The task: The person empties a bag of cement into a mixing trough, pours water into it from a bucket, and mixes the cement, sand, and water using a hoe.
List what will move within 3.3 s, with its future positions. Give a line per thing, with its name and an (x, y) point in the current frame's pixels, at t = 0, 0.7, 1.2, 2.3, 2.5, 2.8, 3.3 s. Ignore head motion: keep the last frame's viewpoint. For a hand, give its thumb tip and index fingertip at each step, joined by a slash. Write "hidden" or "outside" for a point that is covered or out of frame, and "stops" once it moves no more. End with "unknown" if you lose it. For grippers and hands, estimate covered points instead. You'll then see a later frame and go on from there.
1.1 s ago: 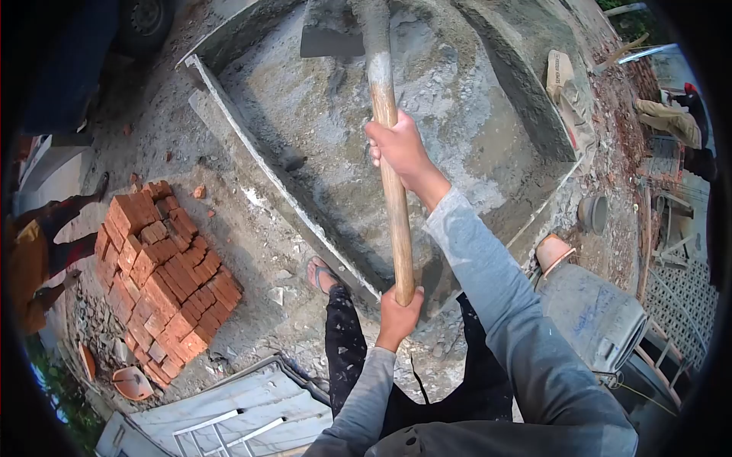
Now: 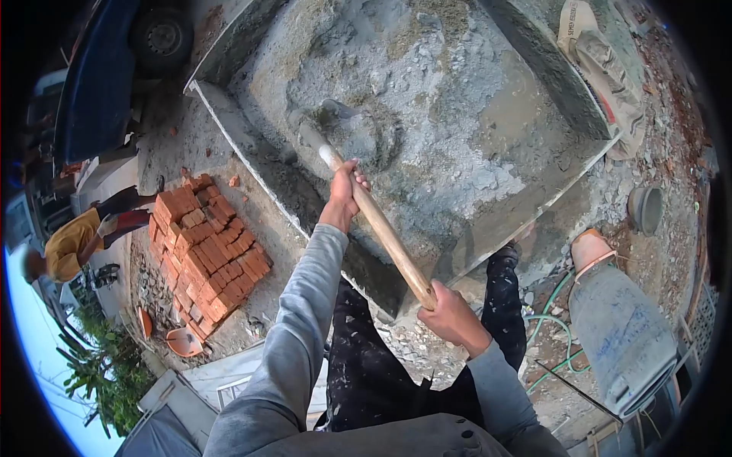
wooden-handled hoe: (364, 200) (280, 164) (331, 184) (333, 186) (345, 186) (353, 205) (253, 154)
left hand: (356, 163)/(355, 170) (271, 130)/(272, 138) (339, 159)/(338, 165) (339, 155)/(338, 159) (355, 169)/(353, 173) (369, 201)/(365, 204) (263, 140)/(263, 146)
right hand: (423, 311)/(431, 288) (392, 260)/(398, 244) (355, 276)/(368, 269) (524, 327)/(538, 320) (382, 284)/(404, 268) (414, 333)/(424, 325) (298, 240)/(308, 229)

